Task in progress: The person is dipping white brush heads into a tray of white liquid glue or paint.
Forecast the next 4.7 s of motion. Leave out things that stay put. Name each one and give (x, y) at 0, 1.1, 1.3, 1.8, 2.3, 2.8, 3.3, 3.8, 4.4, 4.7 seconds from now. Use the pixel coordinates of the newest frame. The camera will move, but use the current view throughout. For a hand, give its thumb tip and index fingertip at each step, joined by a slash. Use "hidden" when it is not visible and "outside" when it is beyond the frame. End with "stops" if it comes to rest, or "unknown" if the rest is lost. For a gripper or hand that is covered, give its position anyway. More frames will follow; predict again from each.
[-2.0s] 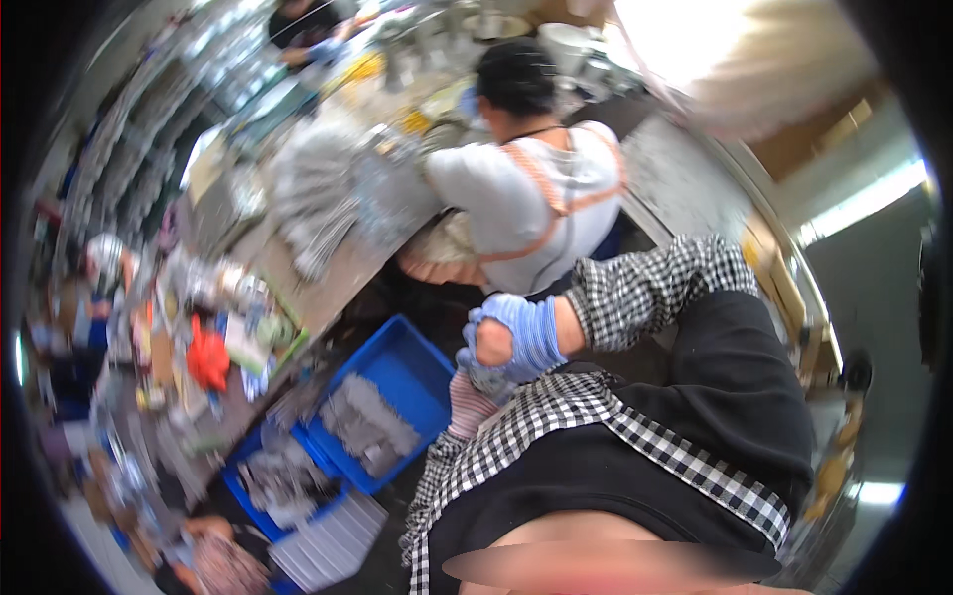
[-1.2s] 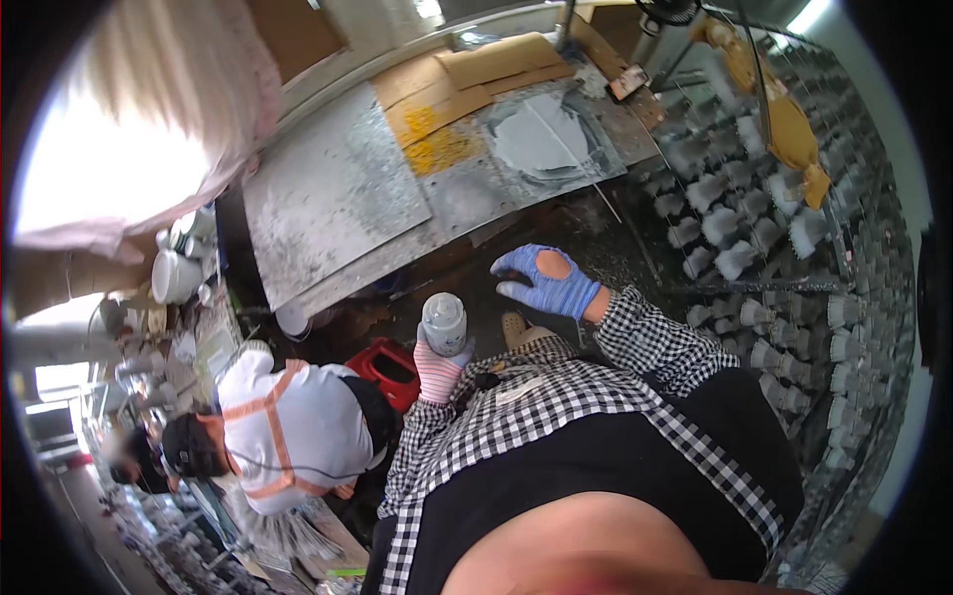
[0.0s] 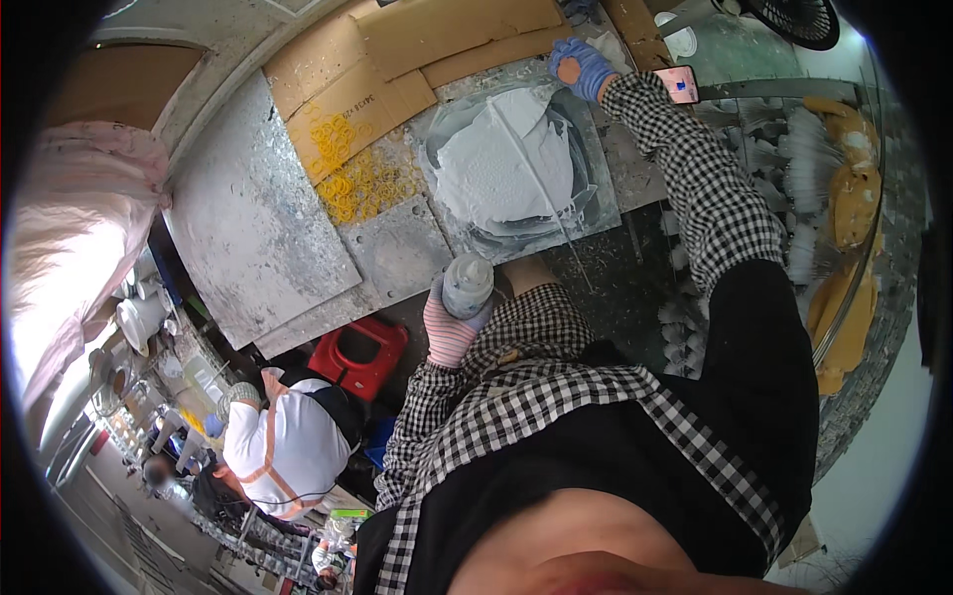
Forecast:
clear plastic bottle: (466, 286) (440, 211) (433, 211) (428, 212) (427, 212) (430, 211) (432, 209) (422, 210) stops
putty knife: (536, 100) (530, 165) (536, 180) (514, 162) (521, 175) (516, 161) (513, 166) (522, 193) (515, 204) (509, 243)
left hand: (472, 293)/(463, 272) (436, 242)/(410, 212) (425, 239)/(402, 210) (419, 232)/(399, 210) (412, 232)/(395, 210) (413, 227)/(398, 209) (416, 220)/(403, 202) (409, 220)/(397, 195) (415, 231)/(393, 193) (412, 228)/(394, 188)
right hand: (565, 70)/(560, 60) (536, 187)/(542, 185) (535, 194)/(543, 192) (522, 184)/(533, 182) (531, 175)/(536, 171) (533, 167)/(538, 165) (534, 180)/(541, 179) (541, 201)/(553, 203) (533, 211)/(550, 210) (519, 254)/(533, 255)

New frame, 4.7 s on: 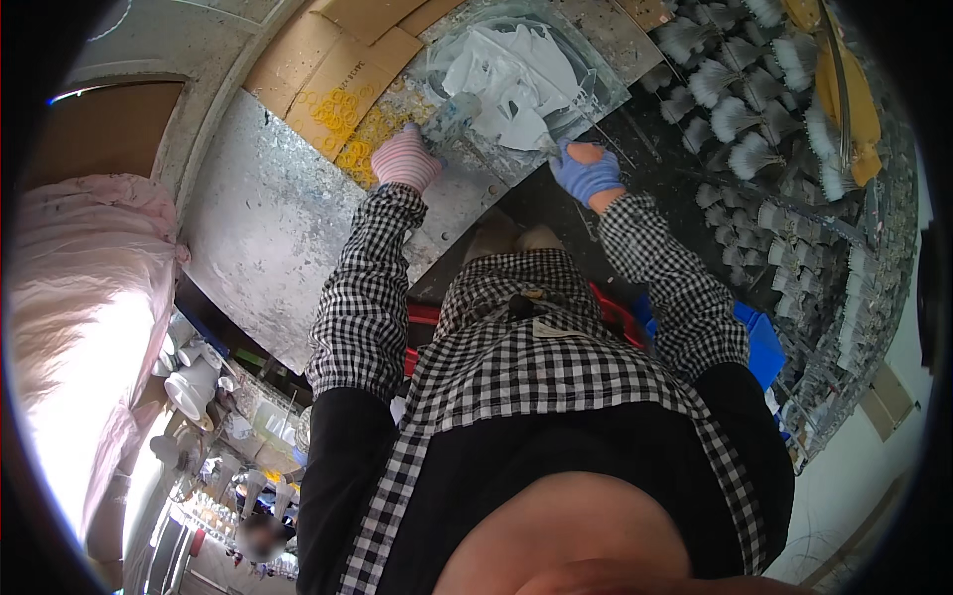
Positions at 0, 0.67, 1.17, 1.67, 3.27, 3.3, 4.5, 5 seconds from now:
clear plastic bottle: (445, 120) (418, 169) (416, 193) stops
putty knife: (542, 140) (511, 113) (553, 124) (586, 80) (541, 63) (541, 65) (610, 76) (540, 14)
long thin metal rod: (603, 131) (603, 131) (603, 131) (603, 131) (544, 102) (542, 103) (515, 124) (503, 119)
left hand: (443, 164)/(412, 135) (398, 165)/(408, 156) (434, 193)/(410, 178) (565, 214)/(558, 201) (556, 185)/(561, 187) (552, 185)/(556, 187) (515, 211)/(513, 211) (531, 219)/(529, 217)
right hand: (555, 155)/(568, 155) (512, 141)/(526, 137) (565, 143)/(579, 137) (609, 94)/(623, 85) (560, 66)/(562, 53) (561, 66)/(564, 53) (627, 80)/(635, 73) (562, 2)/outside

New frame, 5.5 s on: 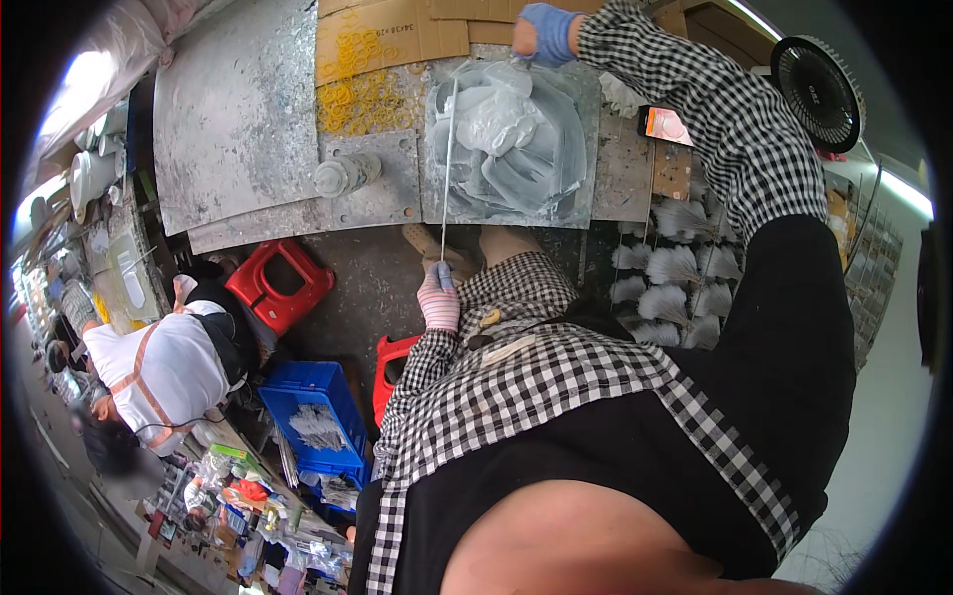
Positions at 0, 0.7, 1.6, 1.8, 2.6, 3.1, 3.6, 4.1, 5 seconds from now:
putty knife: (514, 71) (572, 124) (564, 138) (581, 152) (569, 149) (523, 107) (485, 79) (519, 111) (520, 127)
long thin metal rod: (448, 167) (463, 182) (484, 186) (497, 178) (528, 175) (526, 179) (512, 187) (469, 211) (477, 219)
left hand: (443, 265)/(445, 264) (442, 274)/(445, 275) (457, 256)/(454, 254) (442, 250)/(441, 240) (494, 251)/(495, 245) (496, 261)/(495, 254) (469, 258)/(466, 256) (442, 255)/(455, 258) (456, 268)/(455, 261)
right hand: (538, 56)/(531, 45) (599, 126)/(604, 116) (585, 150)/(598, 140) (595, 160)/(610, 153) (592, 156)/(608, 145) (552, 123)/(576, 104) (504, 88)/(524, 74) (542, 116)/(562, 107) (536, 129)/(551, 111)

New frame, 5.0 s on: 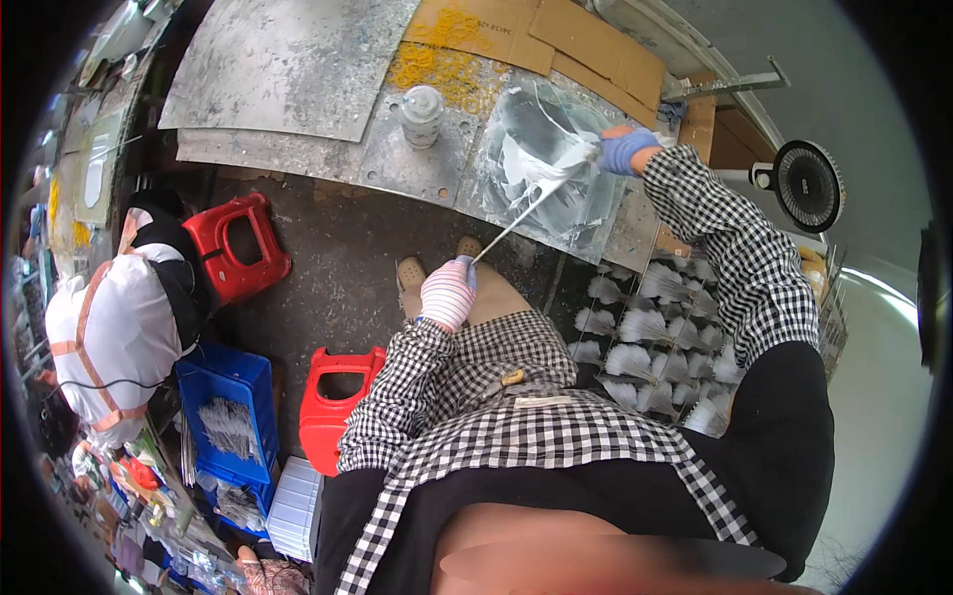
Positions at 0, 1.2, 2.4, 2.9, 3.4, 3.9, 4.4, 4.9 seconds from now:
putty knife: (578, 152) (591, 163) (611, 233) (611, 217) (621, 150) (574, 138) (592, 160) (610, 216)
long thin metal rod: (521, 217) (500, 216) (503, 191) (506, 191) (494, 193) (485, 188) (488, 186) (488, 177)
left hand: (473, 266)/(470, 261) (434, 284)/(425, 281) (447, 254)/(438, 250) (447, 260)/(440, 256) (445, 278)/(441, 274) (448, 276)/(443, 274) (451, 268)/(446, 266) (441, 253)/(437, 249)
right hand: (595, 156)/(607, 147) (617, 174)/(617, 189) (628, 257)/(637, 254) (622, 239)/(630, 241) (648, 159)/(653, 159) (596, 133)/(598, 128) (620, 163)/(618, 157) (640, 227)/(637, 218)

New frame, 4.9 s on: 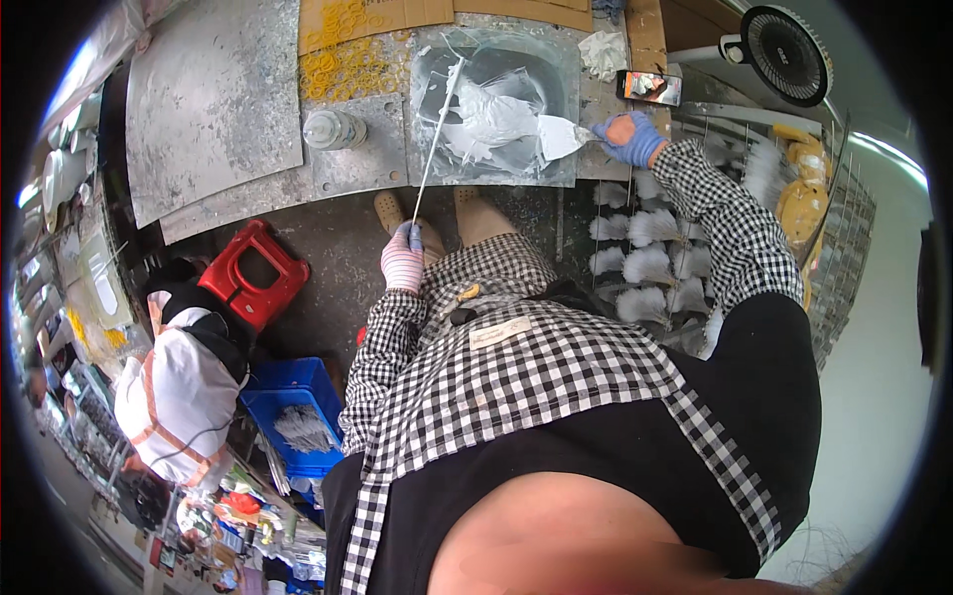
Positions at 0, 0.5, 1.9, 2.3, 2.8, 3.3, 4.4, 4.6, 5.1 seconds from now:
clear plastic bottle: (335, 129) (335, 129) (328, 138) (401, 123) (428, 114) (433, 98) (455, 95) stops
putty knife: (572, 137) (503, 171) (497, 108) (494, 111) (521, 124) (511, 101) (533, 103) (504, 111) (516, 120)
left hand: (416, 228)/(413, 225) (407, 225)/(407, 221) (344, 131)/(328, 116) (399, 157)/(381, 115) (410, 141)/(399, 104) (405, 122)/(394, 98) (419, 116)/(412, 91) (421, 114)/(415, 92) (419, 106)/(416, 85)
right hand: (606, 140)/(601, 130) (529, 201)/(540, 195) (529, 122)/(532, 121) (522, 123)/(524, 124) (544, 133)/(546, 135) (530, 111)/(532, 113) (545, 119)/(548, 123) (523, 125)/(525, 127) (539, 137)/(542, 139)

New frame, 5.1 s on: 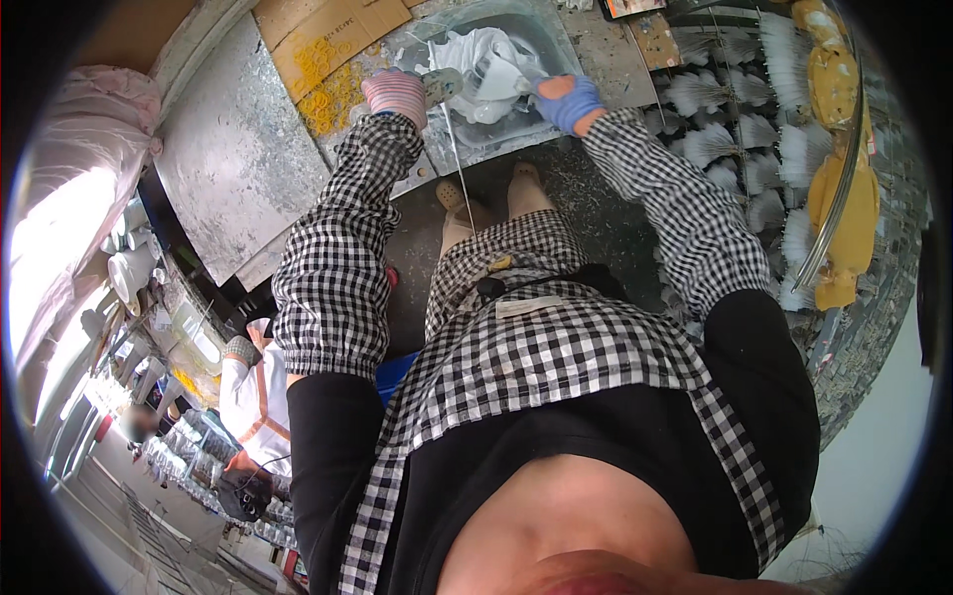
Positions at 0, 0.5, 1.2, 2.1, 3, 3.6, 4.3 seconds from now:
clear plastic bottle: (435, 88) (417, 107) (346, 161) (337, 163) stops
putty knife: (515, 83) (521, 90) (551, 71) (483, 42) (483, 78) (446, 26) (467, 45)
long thin metal rod: (453, 141) (453, 141) (453, 141) (449, 120) (474, 117) (476, 124) (479, 146)
left hand: (413, 107)/(403, 89) (423, 139)/(392, 110) (348, 155)/(345, 141) (471, 205)/(479, 200) (477, 210)/(479, 204) (479, 208)/(473, 196) (460, 217)/(460, 211)
right hand: (543, 91)/(549, 92) (541, 96)/(546, 93) (579, 79)/(584, 69) (514, 22)/(504, 14) (511, 83)/(520, 72) (472, 26)/(485, 18) (477, 42)/(506, 33)

